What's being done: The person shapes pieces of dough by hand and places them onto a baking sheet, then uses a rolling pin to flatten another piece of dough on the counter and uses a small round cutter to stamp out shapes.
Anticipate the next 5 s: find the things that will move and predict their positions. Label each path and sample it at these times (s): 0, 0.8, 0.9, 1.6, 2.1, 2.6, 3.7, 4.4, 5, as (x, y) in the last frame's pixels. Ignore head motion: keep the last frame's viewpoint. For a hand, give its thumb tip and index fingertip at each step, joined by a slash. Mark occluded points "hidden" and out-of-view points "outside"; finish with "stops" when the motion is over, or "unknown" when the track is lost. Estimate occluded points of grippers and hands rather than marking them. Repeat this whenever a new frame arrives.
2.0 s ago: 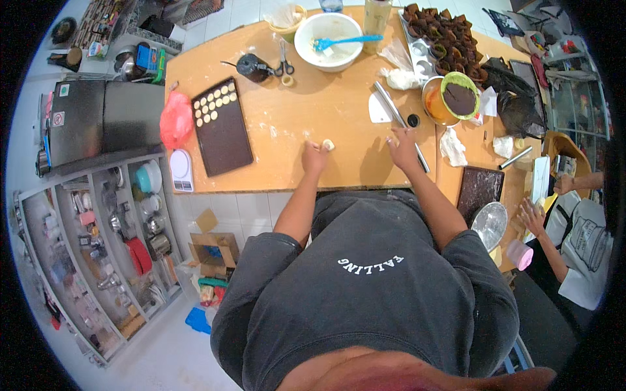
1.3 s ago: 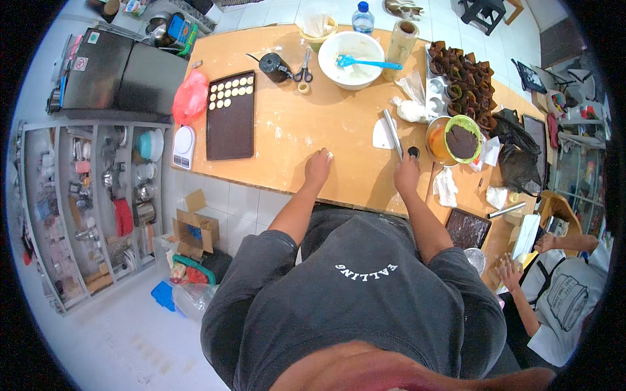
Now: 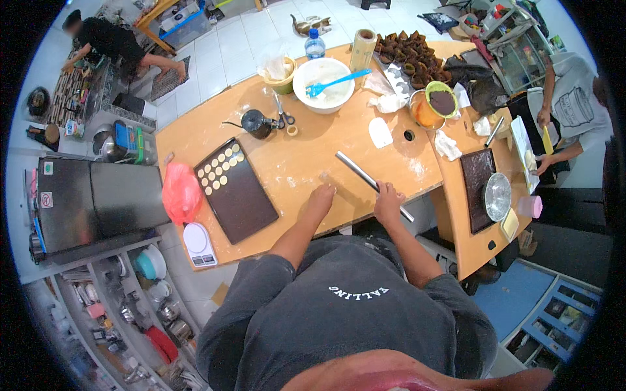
steel rolling pin: (375, 186) (381, 176) (379, 176) (358, 173) (355, 173) (352, 169) (356, 174) (357, 173) (349, 160)
piece of pale dough: hidden (330, 188) (328, 186) (310, 186) (314, 182) stops
left hand: (332, 193)/(332, 195) (330, 190)/(322, 190) (328, 190)/(322, 192) (311, 188)/(306, 184) (321, 192)/(317, 182) (321, 188)/(318, 178) (332, 196)/(317, 186) (332, 194)/(315, 184) (326, 166)/(308, 154)
right hand: (380, 196)/(379, 183) (388, 183)/(382, 173) (387, 182)/(379, 173) (366, 175)/(355, 169) (351, 183)/(344, 175) (342, 177)/(339, 166) (353, 181)/(343, 167) (351, 179)/(341, 165) unknown

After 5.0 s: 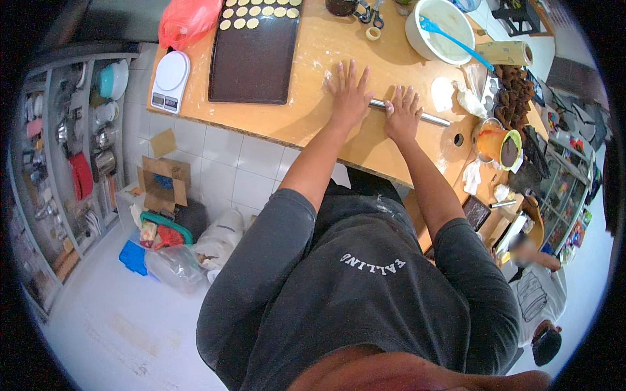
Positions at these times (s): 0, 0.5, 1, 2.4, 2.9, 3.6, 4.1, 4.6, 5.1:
steel rolling pin: (399, 109) (399, 110) (401, 104) (405, 89) (398, 90) (404, 89) (401, 123) (401, 95) (402, 79)
left hand: (373, 92)/(367, 67) (362, 86)/(364, 65) (357, 83)/(362, 63) (364, 61)/(363, 50) (353, 55)/(352, 45) (323, 116)/(323, 97) (329, 109)/(337, 87) (327, 106)/(336, 83) (337, 99)/(350, 75)

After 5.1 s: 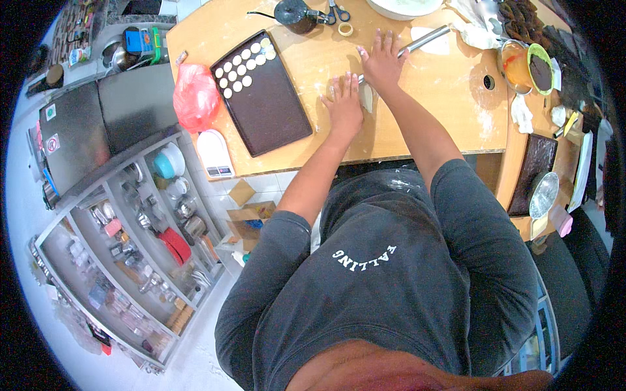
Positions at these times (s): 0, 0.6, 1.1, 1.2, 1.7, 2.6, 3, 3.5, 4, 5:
steel rolling pin: (401, 53) (420, 95) (411, 99) (411, 101) (407, 88) (402, 67) (405, 85) (407, 102) (406, 88) (407, 78)
left hand: (356, 104)/(354, 76) (366, 137)/(373, 117) (348, 142)/(342, 123) (354, 141)/(346, 120) (375, 122)/(363, 93) (374, 103)/(354, 57) (377, 117)/(352, 84) (364, 131)/(360, 98) (375, 125)/(361, 94) (376, 105)/(361, 80)
right hand: (361, 47)/(381, 29) (401, 108)/(404, 88) (392, 106)/(387, 90) (392, 108)/(386, 90) (381, 89)/(382, 68) (368, 52)/(372, 33) (373, 80)/(373, 59) (385, 109)/(382, 87) (384, 99)/(383, 78) (381, 90)/(378, 68)

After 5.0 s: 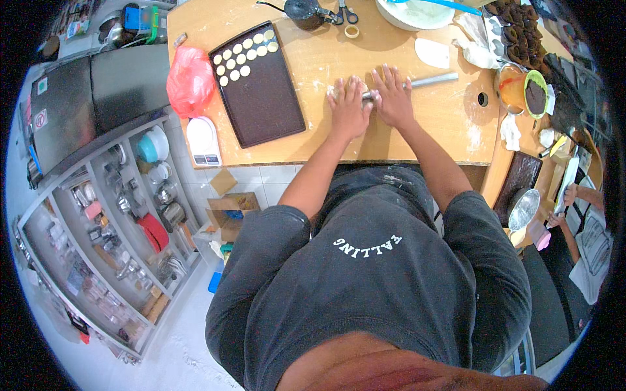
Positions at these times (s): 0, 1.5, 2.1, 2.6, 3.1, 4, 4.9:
steel rolling pin: (404, 86) (404, 80) (404, 88) (402, 76) (402, 93) (400, 111) (400, 90)
left hand: (370, 108)/(358, 83) (352, 77)/(337, 56) (342, 77)/(324, 58) (333, 51)/(317, 39) (342, 79)/(325, 58) (341, 103)/(328, 83) (330, 67)/(321, 56)
right hand: (377, 94)/(376, 73) (366, 70)/(367, 49) (395, 72)/(398, 52) (392, 50)/(403, 33) (388, 83)/(392, 64) (389, 123)/(389, 102) (375, 94)/(377, 70)

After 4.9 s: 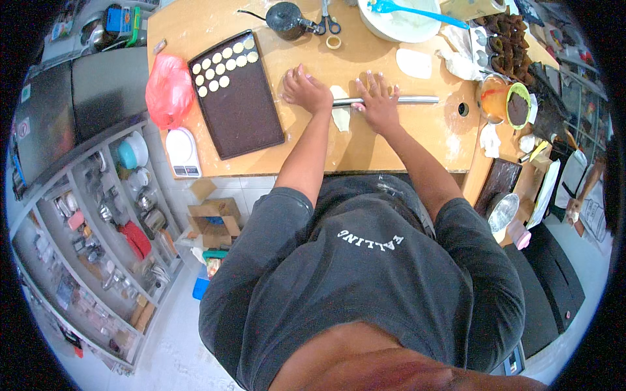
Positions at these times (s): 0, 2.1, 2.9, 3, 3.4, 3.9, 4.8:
steel rolling pin: (380, 101) (381, 82) (386, 87) (397, 97) (426, 123) (430, 117) (428, 115)
small round cutter: (334, 42) (334, 42) (334, 42) (334, 42) (334, 42) (334, 42) (340, 56)
left hand: (310, 76)/(301, 66) (332, 107)/(328, 82) (335, 120)/(322, 95) (338, 123)/(327, 99) (352, 112)/(338, 85) (350, 146)/(335, 124) (295, 145)/(294, 132)
right hand: (355, 104)/(358, 80) (347, 75)/(351, 53) (378, 89)/(375, 78) (386, 95)/(384, 85) (414, 117)/(410, 106) (406, 113)/(408, 99) (338, 63)/(347, 48)

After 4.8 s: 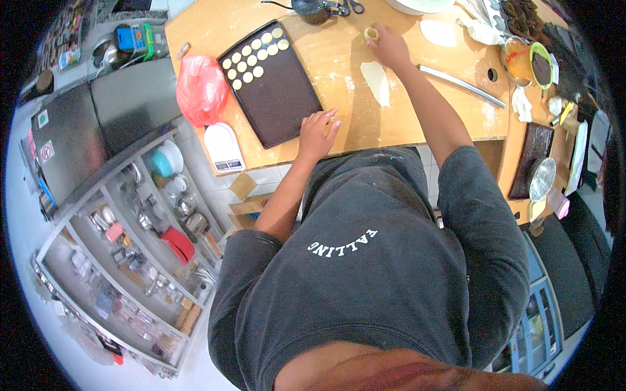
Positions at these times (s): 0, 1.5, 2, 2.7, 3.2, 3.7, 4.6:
small round cutter: (371, 34) (373, 70) hidden hidden hidden hidden (370, 73)
left hand: (340, 124)/(337, 112) (350, 114)/(345, 100) (338, 137)/(329, 123) (328, 121)/(320, 107) (332, 125)/(327, 113) (352, 129)/(345, 117) unknown
right hand: (369, 42)/(375, 28) (366, 67)/(374, 45) (350, 65)/(345, 42) (362, 58)/(357, 36) (358, 61)/(348, 41) (364, 52)/(373, 31) (372, 79)/(374, 71)

